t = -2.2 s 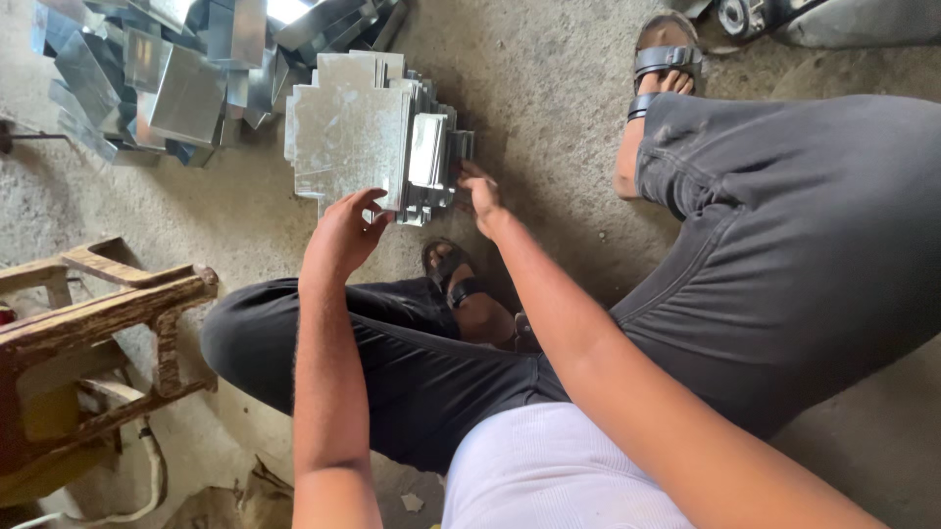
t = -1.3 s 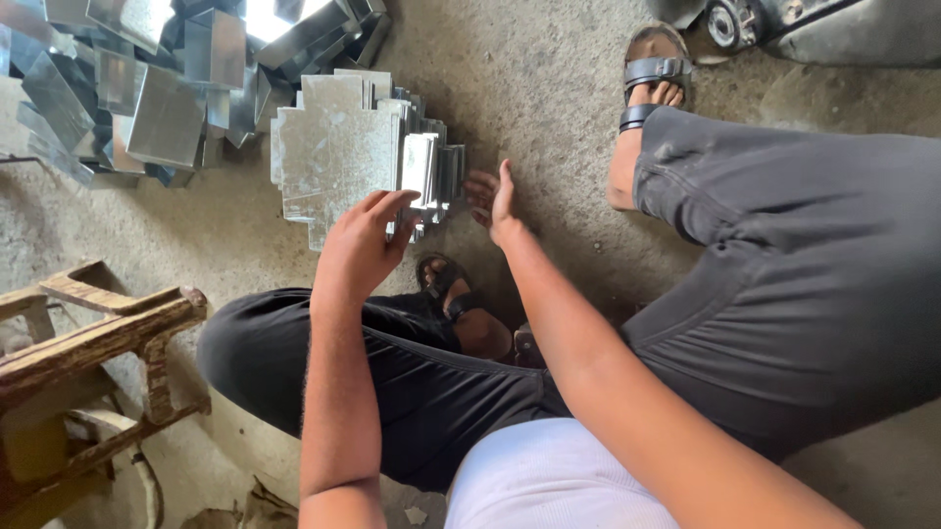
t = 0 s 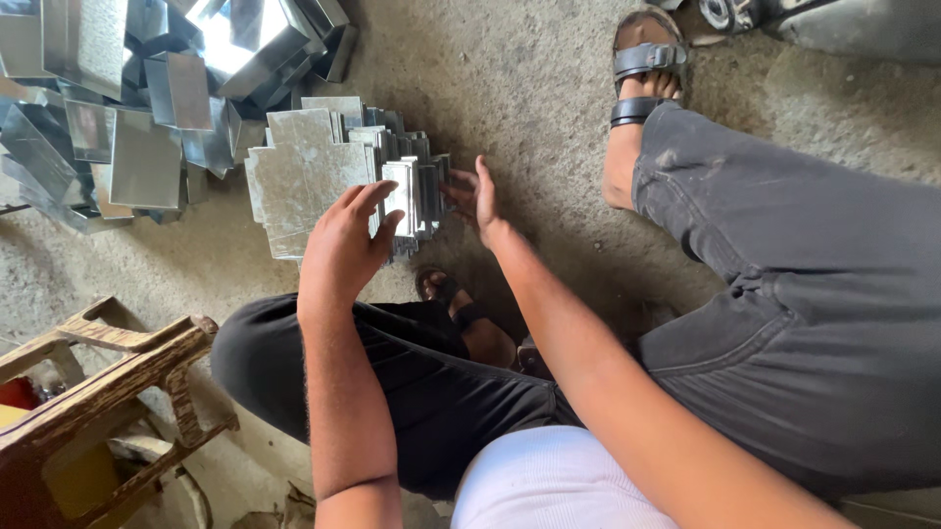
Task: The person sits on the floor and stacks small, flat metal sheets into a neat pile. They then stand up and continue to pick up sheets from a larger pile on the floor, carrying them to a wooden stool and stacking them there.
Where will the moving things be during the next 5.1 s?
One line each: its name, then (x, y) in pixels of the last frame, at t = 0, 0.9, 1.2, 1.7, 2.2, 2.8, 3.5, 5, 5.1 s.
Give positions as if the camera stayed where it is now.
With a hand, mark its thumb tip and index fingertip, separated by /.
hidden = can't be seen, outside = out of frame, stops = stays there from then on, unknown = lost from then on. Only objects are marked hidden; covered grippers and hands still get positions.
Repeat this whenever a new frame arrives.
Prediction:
bundle of flat notched metal sheets: (306, 182) (306, 182) (306, 182) (306, 182) (306, 182) (306, 182) (306, 182) (291, 278) (290, 273)
left hand: (399, 214)/(392, 182) (400, 210)/(393, 182) (401, 211)/(393, 182) (407, 209)/(397, 180) (401, 208)/(392, 182) (401, 210)/(393, 182) (301, 216)/(287, 193) (377, 279)/(301, 281) (378, 276)/(303, 280)
right hand: (482, 157)/(448, 170) (437, 186)/(438, 176) (435, 187)/(437, 179) (474, 166)/(440, 189) (465, 163)/(434, 189) (475, 166)/(441, 185) (481, 168)/(450, 184) (378, 184)/(384, 148) (338, 162)/(342, 122)

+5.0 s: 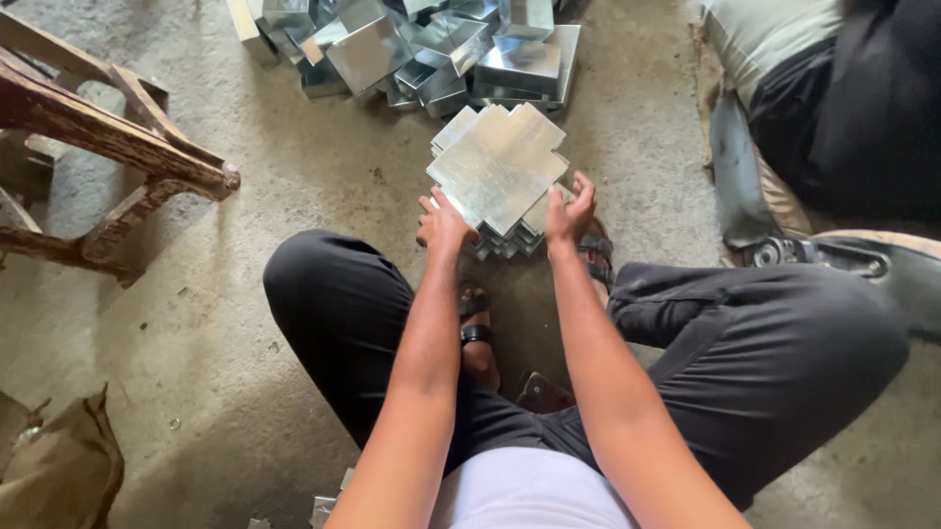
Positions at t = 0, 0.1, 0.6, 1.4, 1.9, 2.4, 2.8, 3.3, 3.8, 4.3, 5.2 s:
bundle of flat notched metal sheets: (498, 168) (499, 163) (498, 150) (483, 135) (480, 130) (480, 133) (483, 133) (471, 142) (458, 126) (469, 131) (480, 137)
left hand: (479, 239)/(429, 189) (480, 238)/(429, 189) (477, 214)/(406, 189) (443, 191)/(438, 197) (443, 178)/(443, 193) (422, 196)/(441, 195) (432, 190)/(444, 186) (438, 187)/(444, 200) (436, 180)/(448, 197) (440, 182)/(449, 198) (441, 170)/(448, 192)
right hand: (553, 187)/(577, 173) (547, 151)/(574, 136) (511, 121)/(538, 92) (514, 110)/(538, 97) stops

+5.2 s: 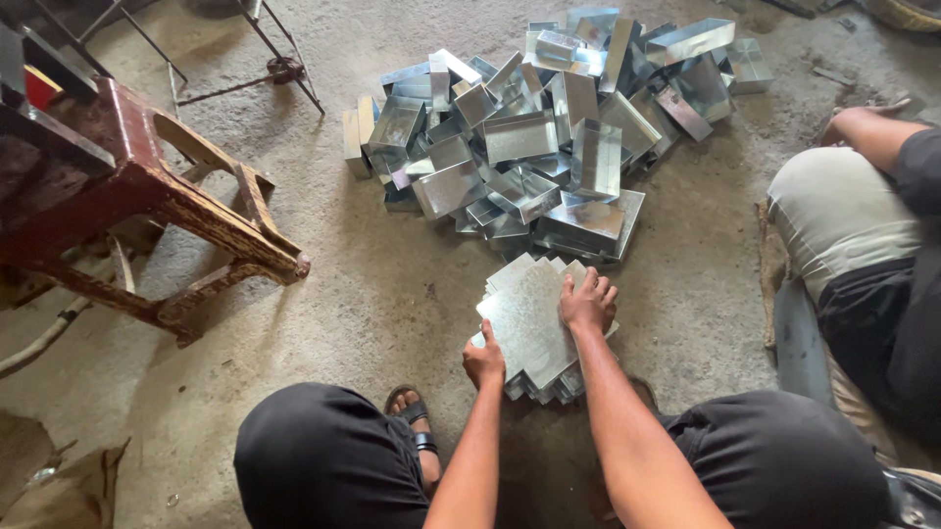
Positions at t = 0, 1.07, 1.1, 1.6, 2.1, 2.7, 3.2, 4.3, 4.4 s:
bundle of flat notched metal sheets: (532, 322) (531, 323) (530, 324) (531, 323) (534, 321) (535, 326) (536, 329) (552, 321) (552, 321)
right hand: (567, 281)/(591, 272) (566, 282)/(590, 274) (566, 282)/(590, 274) (565, 283)/(591, 274) (568, 277)/(590, 269) (578, 280)/(589, 276) (577, 281)/(589, 279) (601, 261)/(603, 277) (602, 261)/(606, 277)

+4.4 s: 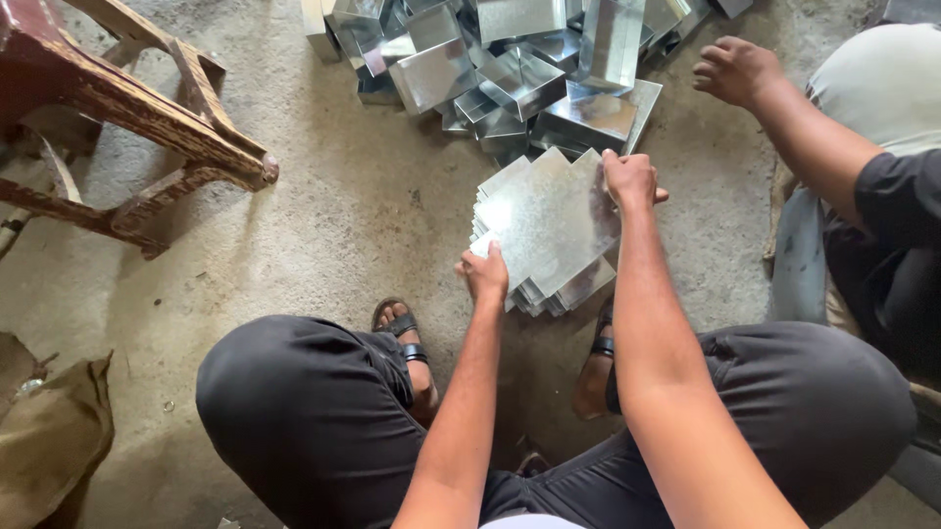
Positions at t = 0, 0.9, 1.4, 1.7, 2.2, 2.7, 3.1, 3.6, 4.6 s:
bundle of flat notched metal sheets: (545, 222) (529, 225) (529, 230) (527, 227) (527, 228) (532, 230) (531, 221) stops
left hand: (486, 238)/(463, 247) (474, 242)/(472, 249) (474, 244)/(468, 253) (475, 243)/(465, 252) (459, 236)/(479, 242) (466, 240)/(474, 253) (467, 231)/(471, 246) stops
right hand: (605, 152)/(608, 171) (588, 177)/(597, 179) (583, 184)/(598, 182) (583, 184)/(597, 176) (582, 184)/(596, 172) (579, 153)/(596, 172) (581, 139)/(584, 161) stops

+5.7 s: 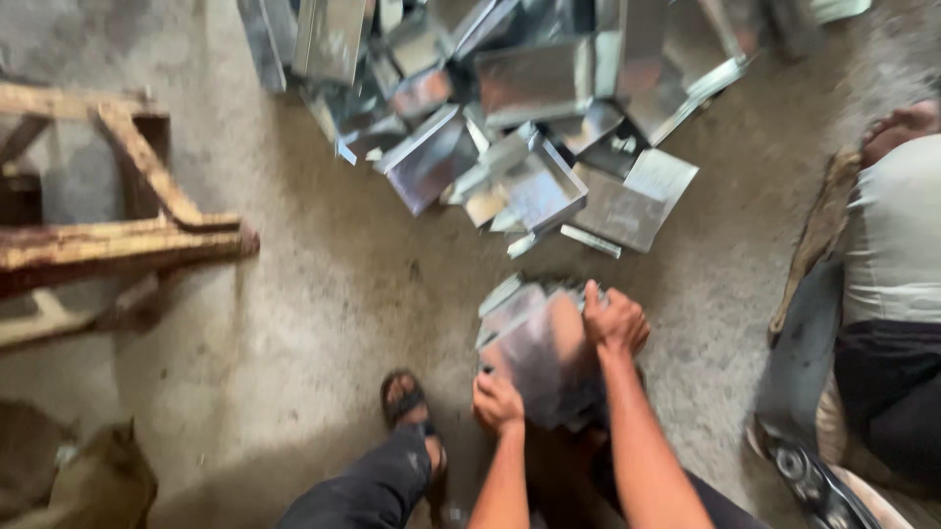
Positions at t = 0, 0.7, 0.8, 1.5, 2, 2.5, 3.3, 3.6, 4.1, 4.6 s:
bundle of flat notched metal sheets: (541, 353) (536, 472) (508, 513) outside outside outside outside outside stops
left hand: (485, 372)/(488, 373) (443, 469)/(447, 469) (405, 506)/(415, 506) outside outside outside outside outside outside outside
right hand: (591, 284)/(605, 300) (597, 414)/(600, 433) (566, 448)/(572, 469) outside outside outside outside outside outside outside

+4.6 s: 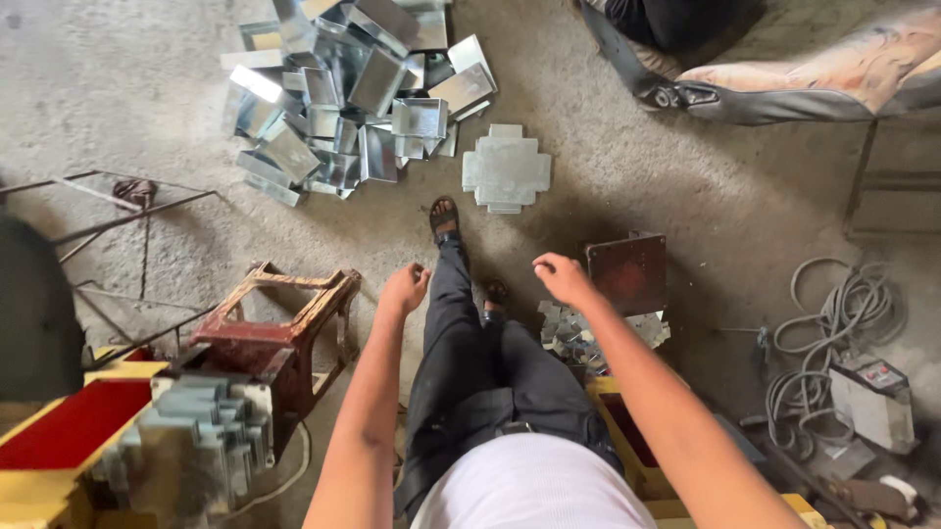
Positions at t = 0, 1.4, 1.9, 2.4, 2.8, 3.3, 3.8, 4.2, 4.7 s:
bundle of flat notched metal sheets: (506, 168) (498, 109) (494, 117) (554, 224) (520, 280) (305, 431) (164, 479) (150, 468) (171, 474)
left hand: (427, 272)/(422, 270) (457, 102)/(451, 117) (452, 118)/(451, 134) (492, 246)/(498, 261) (454, 330)/(475, 327) (254, 462)/(279, 447) (76, 470)/(106, 463) (66, 451)/(40, 465) (127, 438)/(150, 441)
right hand: (539, 268)/(537, 261) (528, 112)/(533, 118) (524, 119)/(530, 127) (593, 189)/(591, 186) (533, 202)/(533, 200) (317, 360)/(333, 345) (225, 429)/(248, 419) (278, 409)/(306, 405) (302, 434)/(321, 426)

